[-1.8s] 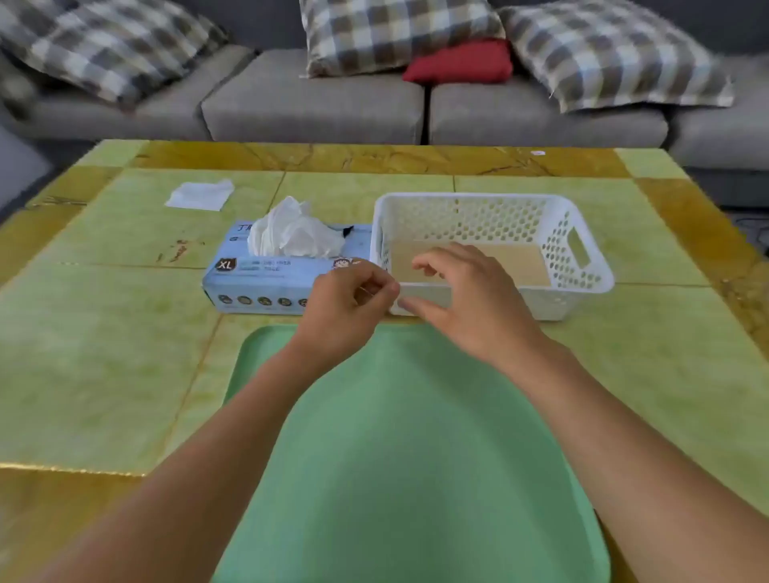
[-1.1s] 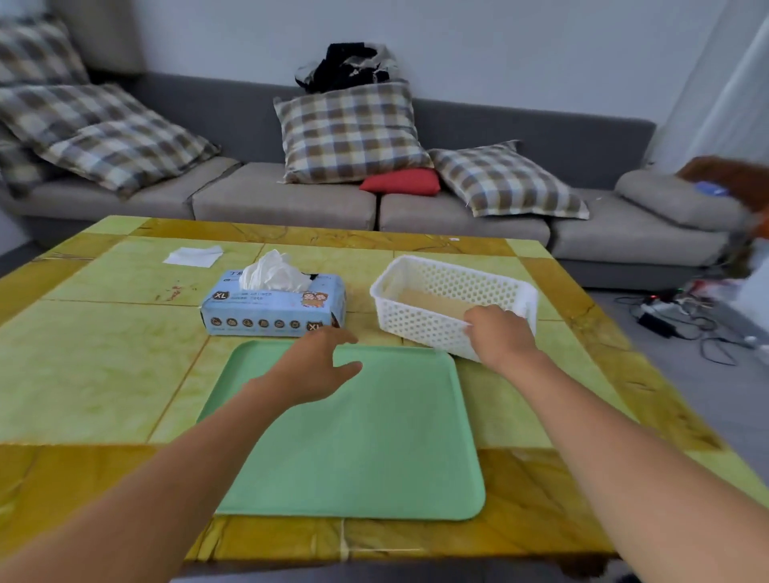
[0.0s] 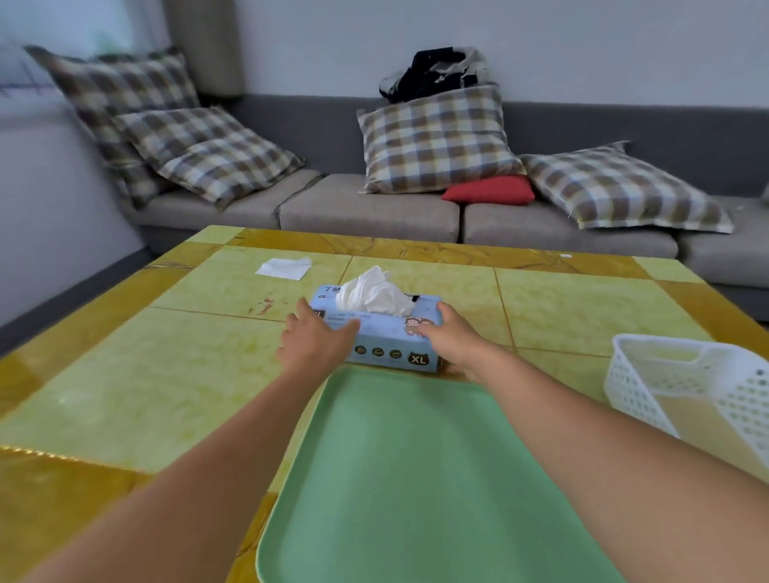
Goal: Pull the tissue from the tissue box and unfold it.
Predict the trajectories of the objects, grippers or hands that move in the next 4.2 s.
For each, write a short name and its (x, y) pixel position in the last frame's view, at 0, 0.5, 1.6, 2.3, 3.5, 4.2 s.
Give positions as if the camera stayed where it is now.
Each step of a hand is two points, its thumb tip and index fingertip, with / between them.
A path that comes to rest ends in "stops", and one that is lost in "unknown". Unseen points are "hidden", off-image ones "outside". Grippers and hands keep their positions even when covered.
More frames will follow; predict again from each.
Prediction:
light blue XL dispenser box: (377, 332) (433, 357) (421, 358) stops
crumpled bunch of white gloves: (374, 295) (432, 320) (448, 305) (505, 235) (369, 508) (372, 480)
left hand: (355, 319)/(303, 305) (399, 364)/(378, 327) (416, 365)/(397, 301) (445, 356)/(429, 304) (373, 517)/(368, 403) (351, 466)/(359, 421)
right hand: (415, 318)/(438, 298) (459, 348)/(489, 317) (467, 291)/(474, 285) (504, 224)/(508, 209) (391, 504)/(410, 522) (595, 436)/(564, 439)

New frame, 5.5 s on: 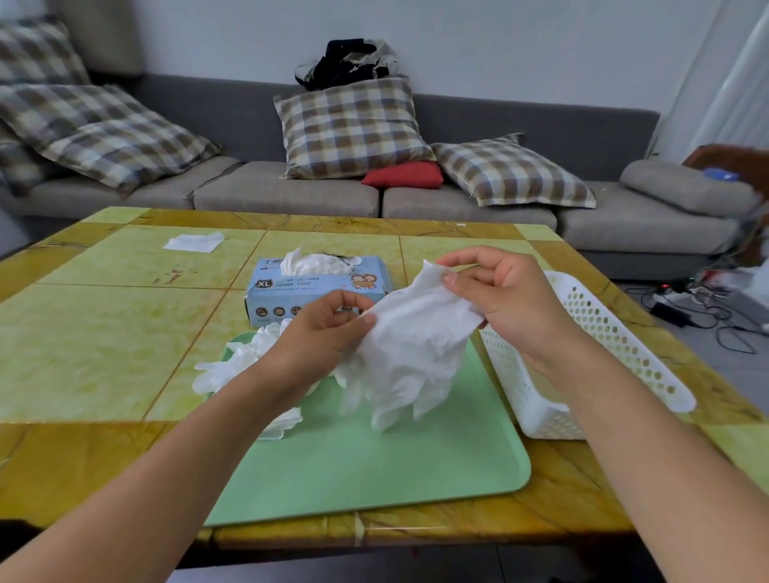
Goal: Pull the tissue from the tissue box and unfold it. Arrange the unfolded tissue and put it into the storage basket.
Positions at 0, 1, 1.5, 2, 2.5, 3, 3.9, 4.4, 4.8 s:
crumpled bunch of white gloves: (252, 373) (252, 373) (252, 373) (252, 373) (252, 373) (252, 373) (246, 391) (265, 384) (265, 384)
white disposable glove: (406, 346) (428, 376) (414, 358) (413, 378) (420, 410) (419, 408) (423, 423) stops
white disposable glove: hidden hidden hidden hidden hidden hidden (337, 366) (425, 355) (383, 352)
left hand: (374, 317)/(375, 313) (402, 343)/(406, 329) (384, 284)/(389, 295) (397, 436)/(397, 429) (404, 432)/(392, 388) (404, 432)/(398, 387) (299, 381)/(302, 349) (391, 391)/(381, 297) (390, 353)/(370, 308)
right hand: (447, 276)/(438, 264) (435, 318)/(422, 318) (434, 291)/(430, 287) (455, 422)/(444, 426) (393, 448)/(389, 360) (381, 342)/(378, 332) (353, 371)/(351, 372) (424, 284)/(394, 310) (413, 330)/(416, 290)

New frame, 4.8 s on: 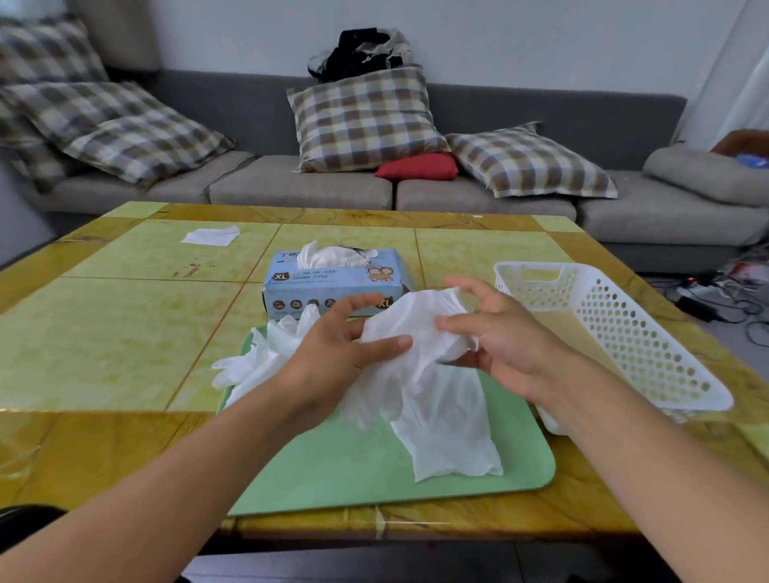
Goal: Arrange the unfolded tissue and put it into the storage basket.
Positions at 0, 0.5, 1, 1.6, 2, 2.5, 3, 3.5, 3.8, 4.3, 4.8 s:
white disposable glove: (447, 421) (447, 421) (447, 421) (447, 421) (447, 421) (447, 421) (447, 421) (447, 421) (439, 409) (422, 344) (445, 310)
white disposable glove: (402, 346) (416, 313) (378, 339) (414, 320) (435, 372) (449, 224) (426, 361) (434, 391) (433, 391) (422, 340) (446, 305)
left hand: (411, 347)/(389, 302) (376, 333)/(355, 297) (354, 285)/(383, 281) (394, 311)/(399, 301) (409, 270)/(423, 298) (432, 230)/(441, 230) (417, 413)/(422, 408) (422, 456)/(424, 454) (428, 474)/(425, 452) (441, 311)/(435, 320) (450, 230)/(456, 245)
right hand: (433, 324)/(435, 283) (460, 285)/(443, 231) (420, 310)/(420, 260) (437, 266)/(414, 271) (451, 292)/(428, 289) (450, 237)/(451, 231) (468, 398)/(452, 396) (487, 447)/(477, 450) (472, 468)/(471, 450) (464, 307)/(440, 309) (485, 247)/(458, 259)

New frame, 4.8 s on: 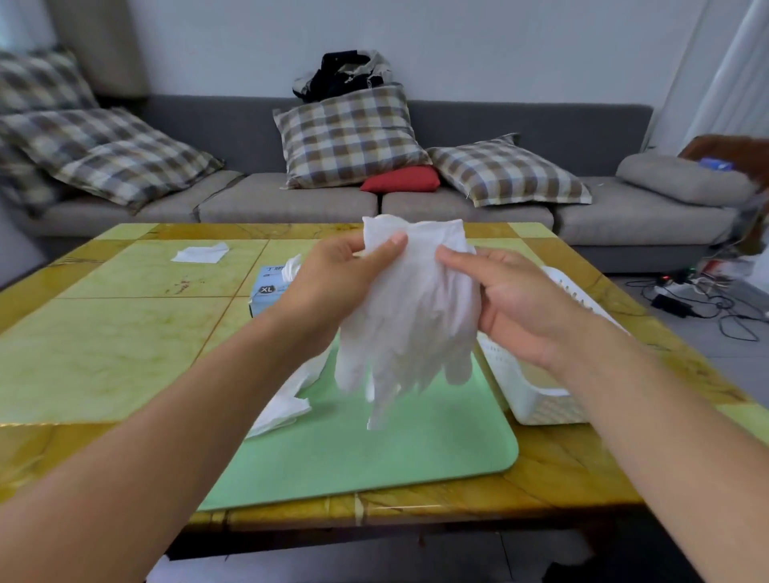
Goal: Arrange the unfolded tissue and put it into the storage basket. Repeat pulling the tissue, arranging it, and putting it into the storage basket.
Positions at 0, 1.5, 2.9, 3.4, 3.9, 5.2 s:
crumpled bunch of white gloves: (288, 394) (288, 394) (288, 394) (288, 394) (288, 394) (271, 393)
white disposable glove: (408, 310) (566, 330) (557, 362) (549, 357) (538, 355) (525, 342)
white disposable glove: (408, 305) (559, 331) (552, 361) (545, 355) (537, 352) (524, 340)
left hand: (406, 240)/(414, 252) (535, 354)/(530, 344) (548, 392)/(521, 367) (544, 397)/(518, 367) (536, 391)/(520, 359) (288, 396)/(296, 345)
right hand: (439, 254)/(419, 264) (573, 358)/(568, 351) (569, 394)/(587, 406) (554, 401)/(548, 356) (553, 402)/(508, 338) (335, 369)/(325, 351)

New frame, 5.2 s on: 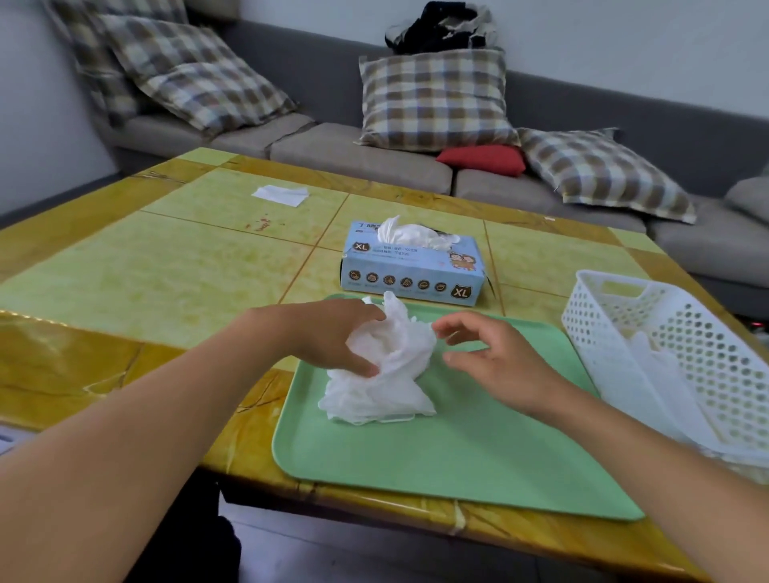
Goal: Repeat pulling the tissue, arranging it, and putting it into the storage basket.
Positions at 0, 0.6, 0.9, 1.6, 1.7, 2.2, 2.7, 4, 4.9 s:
crumpled bunch of white gloves: (379, 367) (374, 352) (418, 345) (418, 345) (418, 345) (418, 345) (418, 345) (418, 345) (377, 361)
white disposable glove: hidden (504, 389) (540, 336) (523, 331) (550, 320) (524, 365) (576, 271) (533, 437) (533, 437)
left hand: (380, 370)/(388, 315) (358, 332)/(372, 285) (571, 334)/(546, 294) (560, 318)/(554, 281) (532, 276)/(542, 274) (523, 285)/(526, 304) (533, 262)/(567, 254) (434, 331)/(426, 297) (365, 380)/(346, 345)
right hand: (439, 354)/(431, 331) (531, 374)/(510, 384) (576, 268)/(503, 296) (568, 279)/(525, 264) (586, 258)/(580, 250) (556, 316)/(534, 312) (585, 288)/(589, 280) (465, 358)/(458, 328) (428, 336)/(419, 353)

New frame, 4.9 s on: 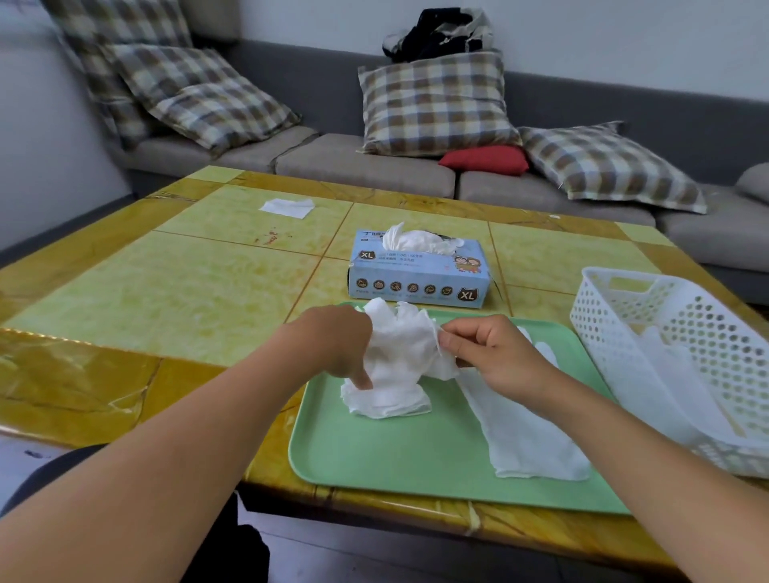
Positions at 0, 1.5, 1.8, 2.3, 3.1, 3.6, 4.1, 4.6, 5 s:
crumpled bunch of white gloves: (387, 367) (444, 348) (444, 348) (444, 348) (444, 348) (444, 348) (444, 348) (444, 348) hidden
white disposable glove: (526, 415) (526, 415) (526, 415) (526, 415) (526, 415) (531, 423) (576, 379) (618, 321) outside
white disposable glove: (430, 346) (528, 359) (541, 377) (535, 347) (531, 373) (527, 386) (574, 374) (619, 314) outside
left hand: (376, 385)/(357, 352) (508, 298)/(528, 309) (523, 304)/(547, 320) (524, 279)/(537, 299) (506, 415)/(524, 414) (526, 462)/(514, 445) (577, 376)/(555, 365) (651, 238)/(657, 236) outside
right hand: (436, 340)/(428, 357) (582, 292)/(556, 315) (585, 320)/(557, 317) (566, 293)/(545, 293) (564, 421)/(567, 427) (556, 487)/(573, 455) (585, 375)/(566, 369) (671, 266)/(627, 259) outside

